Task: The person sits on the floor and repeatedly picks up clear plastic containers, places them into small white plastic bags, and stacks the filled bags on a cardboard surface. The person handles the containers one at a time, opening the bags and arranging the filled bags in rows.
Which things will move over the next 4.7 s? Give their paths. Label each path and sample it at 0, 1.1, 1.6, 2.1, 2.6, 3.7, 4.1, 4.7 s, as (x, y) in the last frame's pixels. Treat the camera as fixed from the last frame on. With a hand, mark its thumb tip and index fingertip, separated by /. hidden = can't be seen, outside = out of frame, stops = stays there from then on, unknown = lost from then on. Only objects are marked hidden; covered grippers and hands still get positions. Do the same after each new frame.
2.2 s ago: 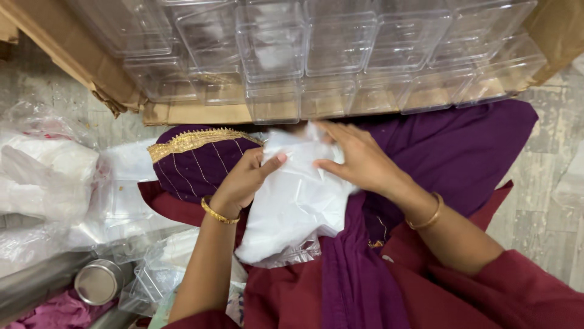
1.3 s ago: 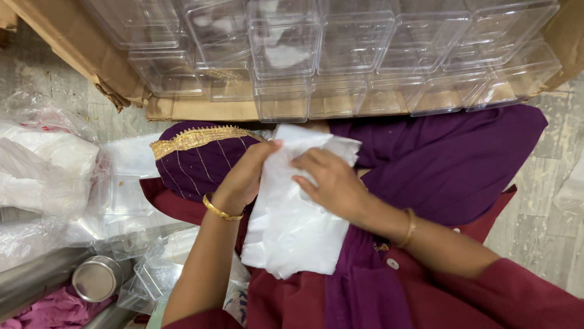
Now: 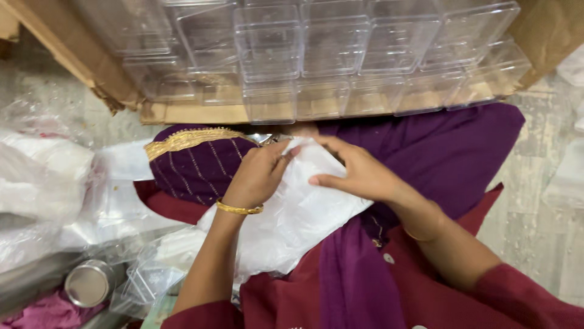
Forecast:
stack of white plastic bags: (287, 208) (312, 193) (322, 188) (320, 192) (323, 196) (329, 193) (348, 140) (389, 205)
translucent plastic bag: hidden hidden hidden (313, 145) (313, 141) (384, 177) (452, 141) (462, 176)
left hand: (291, 154)/(292, 148) (329, 143)/(313, 144) (331, 135)/(336, 137) (341, 122)/(345, 114) (343, 130)/(347, 126) (359, 143)/(364, 141) (405, 96)/(401, 80) (430, 147)/(438, 137)
right hand: (319, 181)/(320, 144) (354, 150)/(349, 147) (365, 142)/(360, 146) (387, 118)/(379, 118) (382, 118)/(377, 106) (389, 139)/(383, 135) (510, 80)/(506, 82) (490, 150)/(483, 147)

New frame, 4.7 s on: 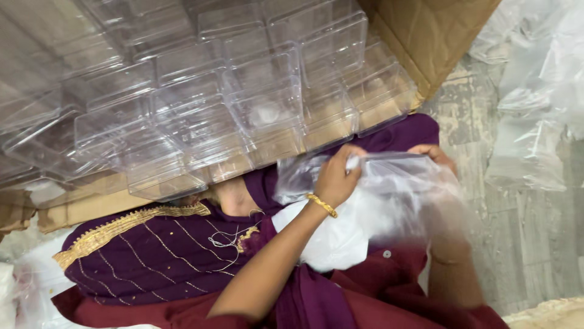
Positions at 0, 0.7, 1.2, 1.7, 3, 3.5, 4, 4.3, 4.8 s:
stack of white plastic bags: (333, 233) (343, 209) (345, 209) (332, 203) (355, 207) (350, 210) (343, 209) (337, 220) (256, 184)
translucent plastic bag: (392, 192) (472, 120) (475, 85) stops
translucent plastic bag: hidden hidden hidden (416, 186) (485, 77) (487, 61) stops
translucent plastic bag: hidden hidden hidden hidden hidden hidden (367, 172) (358, 213) (341, 187)
left hand: (360, 164)/(366, 152) (358, 138)/(368, 139) (363, 157)/(359, 151) (362, 138)/(352, 137) (359, 136)/(373, 136) (371, 158)/(365, 153) (354, 157)/(358, 147) (340, 164)/(343, 171) (302, 142)/(294, 130)
right hand: (420, 150)/(414, 148) (502, 128)/(502, 123) (378, 159)/(370, 152) (439, 120)/(433, 132) (540, 88)/(523, 77) (389, 161)/(384, 155) (384, 148)/(378, 141) (390, 146)/(373, 166) (375, 111)/(364, 107)

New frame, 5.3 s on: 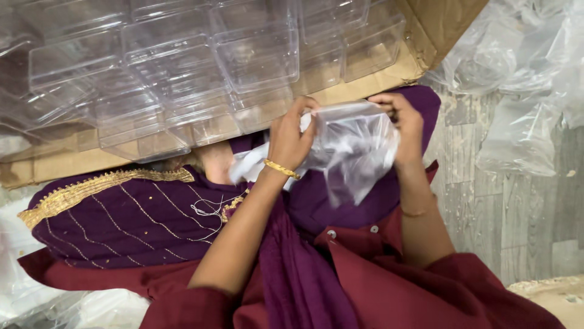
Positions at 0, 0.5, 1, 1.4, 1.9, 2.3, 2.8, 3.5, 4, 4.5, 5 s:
stack of white plastic bags: (260, 164) (277, 151) (323, 146) (307, 162) (293, 197) (157, 144) (156, 146) (216, 164) (303, 171) (288, 169) (271, 185)
translucent plastic bag: (354, 148) (388, 164) (487, 39) (487, 39) (487, 39) (487, 39) (487, 39) (487, 39) hidden hidden hidden
translucent plastic bag: hidden hidden hidden (331, 131) (306, 126) (281, 71) (281, 108) (301, 220) (526, 20) (509, 30) (509, 30)
translucent plastic bag: hidden hidden hidden hidden hidden hidden hidden hidden hidden (300, 140) (279, 172)
left hand: (316, 118)/(318, 106) (352, 109)/(349, 104) (319, 97)/(339, 97) (311, 122)/(318, 110) (272, 149)/(281, 162) (254, 123)/(248, 104) (223, 64)/(223, 19) (293, 107)/(296, 95) (300, 101)/(310, 105) (277, 108)/(280, 122) (279, 149)/(277, 151)
right hand: (375, 110)/(376, 100) (444, 125)/(422, 108) (412, 91)/(449, 48) (354, 121)/(353, 115) (361, 126)/(355, 141) (341, 89)/(339, 89) (322, 21)/outside (340, 166)/(326, 131) outside/(563, 13) (318, 138)/(318, 117) (312, 133)/(307, 141)

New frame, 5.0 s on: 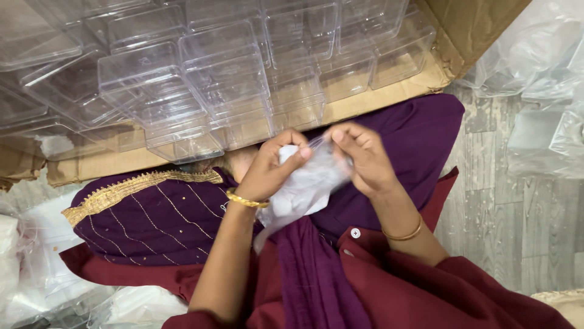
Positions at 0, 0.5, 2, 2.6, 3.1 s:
stack of white plastic bags: (299, 187) (227, 178) (315, 162) (315, 167) (241, 159)
translucent plastic bag: (315, 174) (305, 153) (488, 121) stops
translucent plastic bag: hidden hidden hidden (324, 145) (279, 153)
left hand: (309, 152)/(305, 155) (267, 129)/(265, 104) (311, 113)/(325, 115) (315, 140)/(311, 137) (237, 115)/(225, 117)
right hand: (339, 138)/(333, 145) (333, 104)/(320, 83) (337, 158)/(347, 137) (340, 127)/(337, 120) (348, 93)/(340, 101)

